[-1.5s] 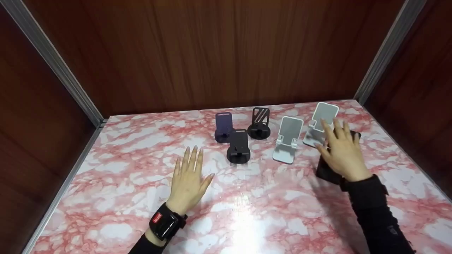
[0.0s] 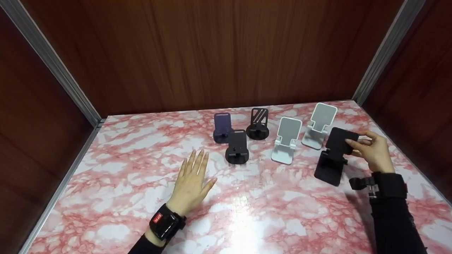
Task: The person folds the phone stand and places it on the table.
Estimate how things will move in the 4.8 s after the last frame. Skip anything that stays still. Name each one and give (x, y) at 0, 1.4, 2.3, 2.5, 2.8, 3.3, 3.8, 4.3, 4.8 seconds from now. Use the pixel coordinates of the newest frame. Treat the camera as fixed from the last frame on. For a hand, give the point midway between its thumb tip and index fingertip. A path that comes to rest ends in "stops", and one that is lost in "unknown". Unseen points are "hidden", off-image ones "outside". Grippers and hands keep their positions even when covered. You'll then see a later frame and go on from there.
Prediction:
black folding phone stand with rectangular base: (336, 155) (294, 157) (265, 156) (263, 158) stops
right hand: (352, 136) (308, 136) (279, 133) (275, 135) (270, 136) (265, 137) stops

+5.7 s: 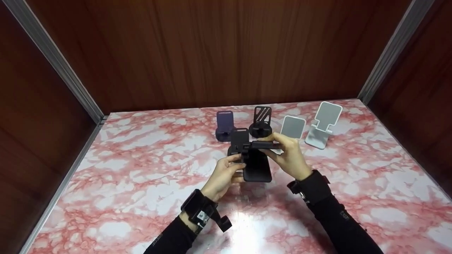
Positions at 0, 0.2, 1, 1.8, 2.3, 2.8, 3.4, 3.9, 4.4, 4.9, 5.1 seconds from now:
black folding phone stand with rectangular base: (257, 159) (255, 158) (247, 148) (246, 145) (245, 145) (243, 144) (206, 140) (180, 157) (176, 160) stops
white folding phone stand: (291, 134) (291, 134) (291, 134) (291, 134) (291, 134) (291, 134) (291, 134) (291, 134) (293, 141) (296, 142) (297, 142)
left hand: (249, 158) (247, 154) (240, 144) (239, 143) (237, 144) (235, 144) (200, 140) (176, 155) (170, 157) stops
right hand: (265, 144) (262, 149) (261, 137) (261, 144) (260, 145) (258, 146) (287, 129) (300, 126) (301, 121) stops

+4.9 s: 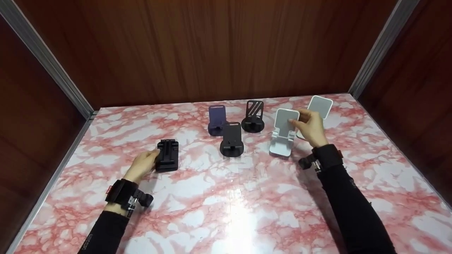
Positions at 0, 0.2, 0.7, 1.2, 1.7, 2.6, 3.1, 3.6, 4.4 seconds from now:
white folding phone stand: (284, 133) (284, 132) (278, 143) (264, 150) (254, 154) (249, 150) (250, 151) (245, 154) (237, 150)
left hand: (163, 151) (163, 151) (174, 143) (231, 148) (249, 162) (247, 161) (249, 162) (243, 156) (235, 148)
right hand: (293, 115) (293, 115) (286, 121) (273, 129) (263, 133) (258, 135) (261, 133) (253, 141) (247, 148)

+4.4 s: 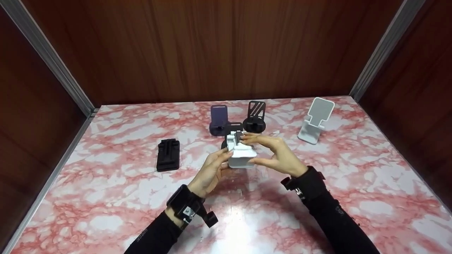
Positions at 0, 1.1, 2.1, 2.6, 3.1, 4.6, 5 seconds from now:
white folding phone stand: (241, 150) (238, 146) (239, 143) (212, 128) (199, 146) (197, 153) (197, 153)
left hand: (237, 148) (235, 146) (235, 147) (207, 135) (196, 147) (199, 159) (196, 160)
right hand: (249, 148) (253, 145) (252, 142) (263, 133) (264, 136) (265, 138) unknown

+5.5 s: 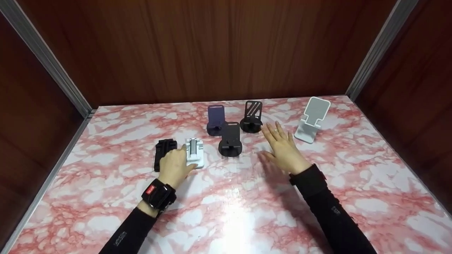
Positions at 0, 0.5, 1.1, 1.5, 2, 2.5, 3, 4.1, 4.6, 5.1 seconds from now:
white folding phone stand: (312, 120) (312, 120) (312, 120) (312, 120) (312, 120) (312, 120) (313, 121) (267, 134) (245, 148) (250, 152)
left hand: (195, 154) (207, 141) (217, 142) (217, 143) (216, 142) (219, 145) (220, 145) (231, 149) (237, 156) (241, 161)

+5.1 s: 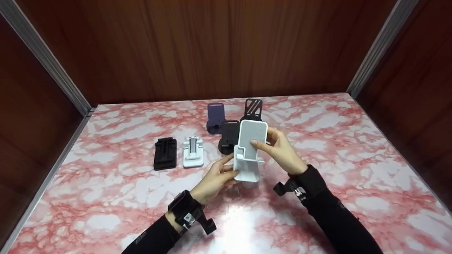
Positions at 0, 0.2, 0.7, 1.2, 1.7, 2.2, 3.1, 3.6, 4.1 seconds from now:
white folding phone stand: (250, 151) (250, 152) (251, 154) (250, 156) (248, 156) (242, 157) (232, 145) (231, 144) (230, 142)
left hand: (241, 159) (242, 161) (243, 162) (242, 163) (241, 162) (234, 155) (227, 146) stops
right hand: (254, 134) (254, 136) (255, 137) (256, 135) (254, 137) (246, 146) (245, 138) stops

